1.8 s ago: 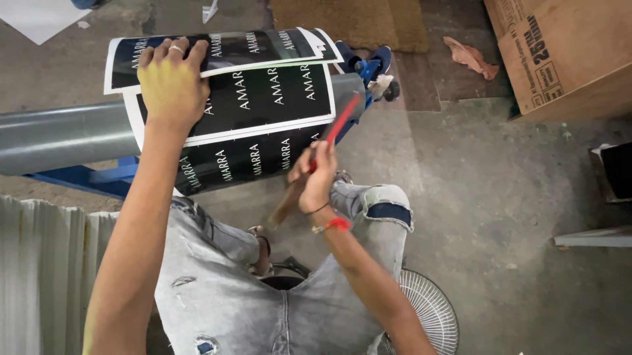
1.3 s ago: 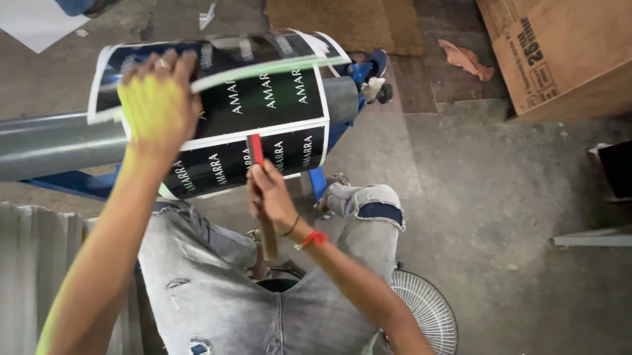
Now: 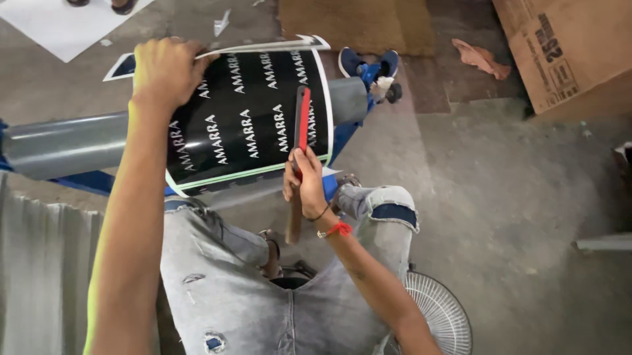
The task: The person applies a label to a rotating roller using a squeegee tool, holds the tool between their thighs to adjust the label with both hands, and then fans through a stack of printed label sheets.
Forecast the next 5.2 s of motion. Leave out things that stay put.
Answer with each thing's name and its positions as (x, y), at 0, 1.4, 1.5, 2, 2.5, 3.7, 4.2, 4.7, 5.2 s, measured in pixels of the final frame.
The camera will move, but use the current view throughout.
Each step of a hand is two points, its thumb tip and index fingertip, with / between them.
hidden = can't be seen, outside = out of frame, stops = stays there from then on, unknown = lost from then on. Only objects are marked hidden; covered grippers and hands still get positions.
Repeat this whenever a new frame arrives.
red-bladed knife with wooden handle: (298, 165) (330, 155) (328, 156) (274, 198) (268, 198) (301, 161) (303, 162) (312, 156) (275, 198)
large stack of black AMARRA label sheets: (222, 51) (217, 61) (218, 65) (208, 58) (221, 95) (204, 84) (199, 49) (205, 77) (214, 88)
left hand: (210, 60)/(198, 53) (198, 80)/(195, 63) (200, 84)/(195, 66) (190, 77)/(185, 64) (240, 168)/(204, 110) (190, 134)/(184, 93) (161, 77)/(167, 49) (186, 117)/(182, 79) (200, 148)/(203, 101)
right hand: (297, 148)/(291, 158) (337, 140)/(327, 146) (335, 140)/(325, 145) (277, 174)/(272, 183) (263, 180)/(259, 190) (304, 149)/(295, 157) (306, 147)/(296, 155) (316, 140)/(307, 148) (277, 168)/(270, 178)

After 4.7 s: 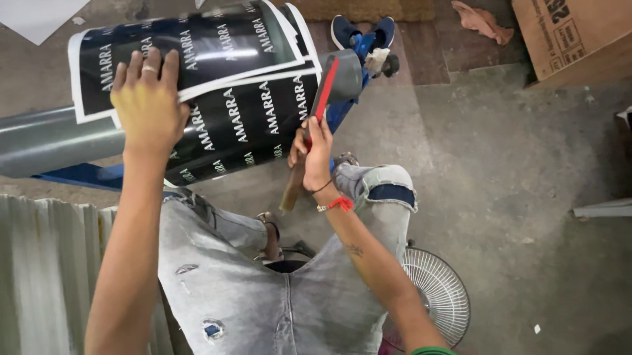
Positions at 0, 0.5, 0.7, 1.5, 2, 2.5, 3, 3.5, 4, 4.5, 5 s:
red-bladed knife with wooden handle: (310, 135) (273, 180) (277, 181) (290, 153) (303, 146) (314, 141) (283, 170) (275, 188) (289, 266) (302, 339) (302, 339)
large stack of black AMARRA label sheets: (193, 54) (202, 65) (203, 72) (191, 42) (192, 52) (195, 28) (205, 60) (205, 84) (206, 92) (210, 113) (222, 156)
left hand: (175, 99)/(168, 57) (193, 131)/(192, 80) (186, 131)/(189, 81) (156, 64)/(162, 42) (163, 96)/(166, 64) (166, 57)/(168, 40) (183, 108)/(183, 67) (231, 163)/(205, 116) (198, 144)/(212, 111) (214, 226)/(230, 191) (208, 290)/(196, 251)
right hand: (314, 119)/(305, 127) (275, 149)/(268, 160) (272, 154)/(267, 166) (287, 138)/(282, 151) (303, 127)/(296, 137) (321, 122)/(310, 129) (287, 133)/(279, 143) (268, 151)/(264, 163) (298, 324)/(292, 311) (375, 150)/(342, 155) (313, 211)/(309, 193)

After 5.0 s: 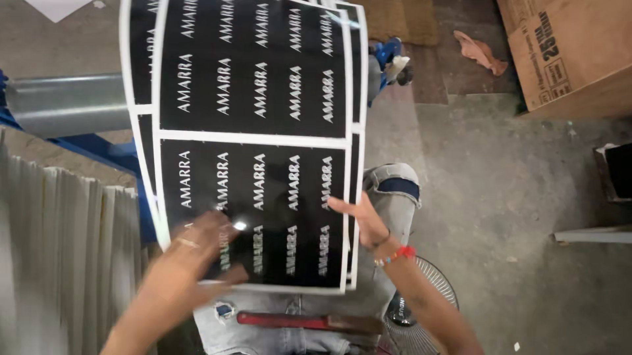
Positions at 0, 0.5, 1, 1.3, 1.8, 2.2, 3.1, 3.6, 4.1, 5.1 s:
large stack of black AMARRA label sheets: (252, 140) (266, 171) (229, 164) (198, 191) (222, 190) (225, 192) (223, 198) (294, 186) (295, 196) (275, 184)
left hand: (226, 266)/(220, 226) (218, 209)/(162, 166) (138, 236)/(162, 207) (137, 238)/(149, 220) (95, 268)/(104, 254) (96, 280)/(104, 268) (90, 259)/(85, 246) (157, 206)/(164, 195) (191, 229)/(188, 218) (159, 194)/(140, 182)
right hand: (330, 203)/(325, 187) (327, 219)/(321, 206) (290, 250)/(285, 234) (258, 281)/(253, 266) (399, 124)/(382, 117) (387, 132)/(371, 123) (396, 217)/(399, 195) (530, 292)/(540, 259) (514, 230)/(521, 205) (353, 243)/(366, 208)

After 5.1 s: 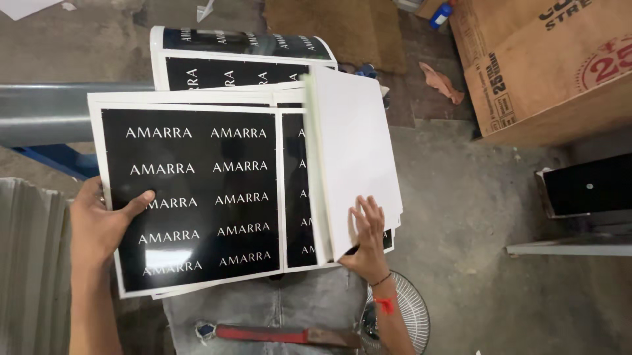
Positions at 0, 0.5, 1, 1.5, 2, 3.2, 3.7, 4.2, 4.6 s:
red-bladed knife with wooden handle: (288, 336) (288, 336) (288, 336) (294, 338) (332, 299) (401, 229) (425, 116) (323, 315) (300, 313)
large stack of black AMARRA label sheets: (267, 187) (257, 185) (251, 185) (265, 185) (281, 185) (290, 184) (271, 175) (257, 190) (257, 190)
small stack of single-panel AMARRA label sheets: hidden hidden hidden hidden hidden hidden (330, 150) (305, 131) (336, 139)
left hand: (149, 196)/(128, 183) (137, 202)/(85, 194) (367, 300)/(370, 235) (374, 284)/(370, 246) (386, 236)/(381, 244) (370, 226)/(374, 234) (342, 221)/(343, 221) (289, 202)/(292, 205) (330, 236)/(331, 229)
right hand: (340, 244)/(352, 210) (344, 231)/(350, 209) (361, 286)/(367, 276) (331, 349)/(346, 314) (365, 312)/(364, 298) (411, 236)/(417, 231) (423, 107)/(432, 108) (353, 314)/(352, 298) (379, 246)/(358, 237)

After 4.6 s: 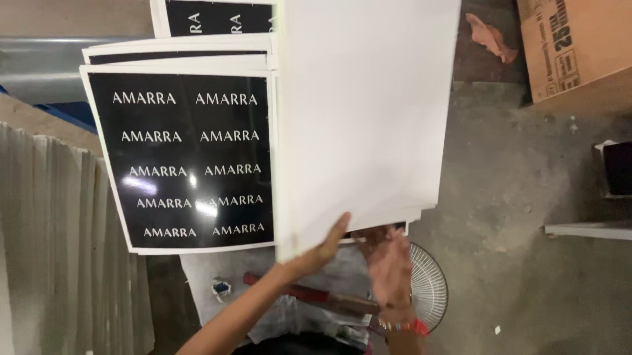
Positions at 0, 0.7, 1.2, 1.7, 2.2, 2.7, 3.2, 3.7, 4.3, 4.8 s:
large stack of black AMARRA label sheets: (262, 153) (262, 153) (262, 153) (262, 153) (262, 153) (262, 153) (262, 153) (262, 153) (266, 150) (305, 145)
small stack of single-panel AMARRA label sheets: (360, 113) (386, 130) (345, 119) (345, 82) (370, 47) (224, 31) outside outside hidden hidden
left hand: (348, 221)/(350, 212) (257, 158)/(299, 162) (289, 166)/(283, 158) (283, 127)/(273, 100) (283, 139)/(273, 122) (87, 249)/(110, 188) outside outside (115, 209)/(101, 211) (165, 189)/(166, 178)
right hand: (402, 233)/(379, 222) (363, 216)/(362, 191) (415, 149)/(435, 117) (398, 136)/(424, 105) (378, 134)/(391, 123) (294, 126)/(308, 98) (168, 238)/(142, 195) (263, 221)/(248, 210) (438, 218)/(430, 215) (468, 233)/(450, 198)

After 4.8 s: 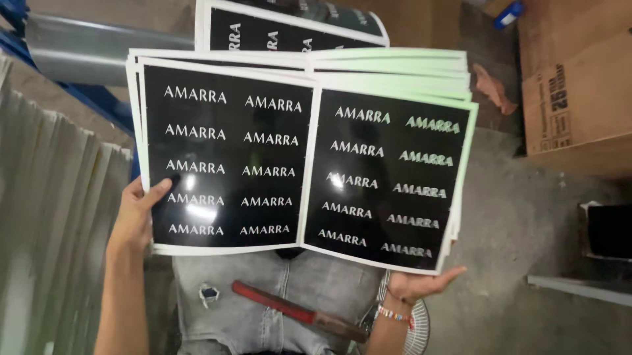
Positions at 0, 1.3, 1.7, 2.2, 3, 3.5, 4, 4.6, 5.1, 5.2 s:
red-bladed knife with wooden handle: (301, 313) (301, 313) (301, 313) (302, 323) (377, 314) (393, 299) (471, 283) (421, 211) (418, 178) (422, 164)
large stack of black AMARRA label sheets: (308, 163) (320, 156) (311, 154) (321, 163) (321, 166) (321, 167) (321, 168) (338, 167) (331, 162) (329, 163)
left hand: (166, 188)/(168, 177) (262, 181)/(231, 143) (325, 254)/(327, 235) (356, 242)/(355, 239) (363, 231)/(364, 231) (365, 230)/(368, 231) (360, 239)/(359, 229) (369, 244)/(367, 240) (360, 239)/(361, 238) (358, 235)/(358, 230)
right hand: (452, 264)/(437, 230) (291, 246)/(308, 220) (296, 302)/(315, 279) outside/(318, 326) (377, 325)/(384, 321) (390, 308)/(402, 308) (458, 286)/(459, 290) (414, 215)/(425, 218) (415, 177)/(426, 189) (417, 168)/(427, 182)

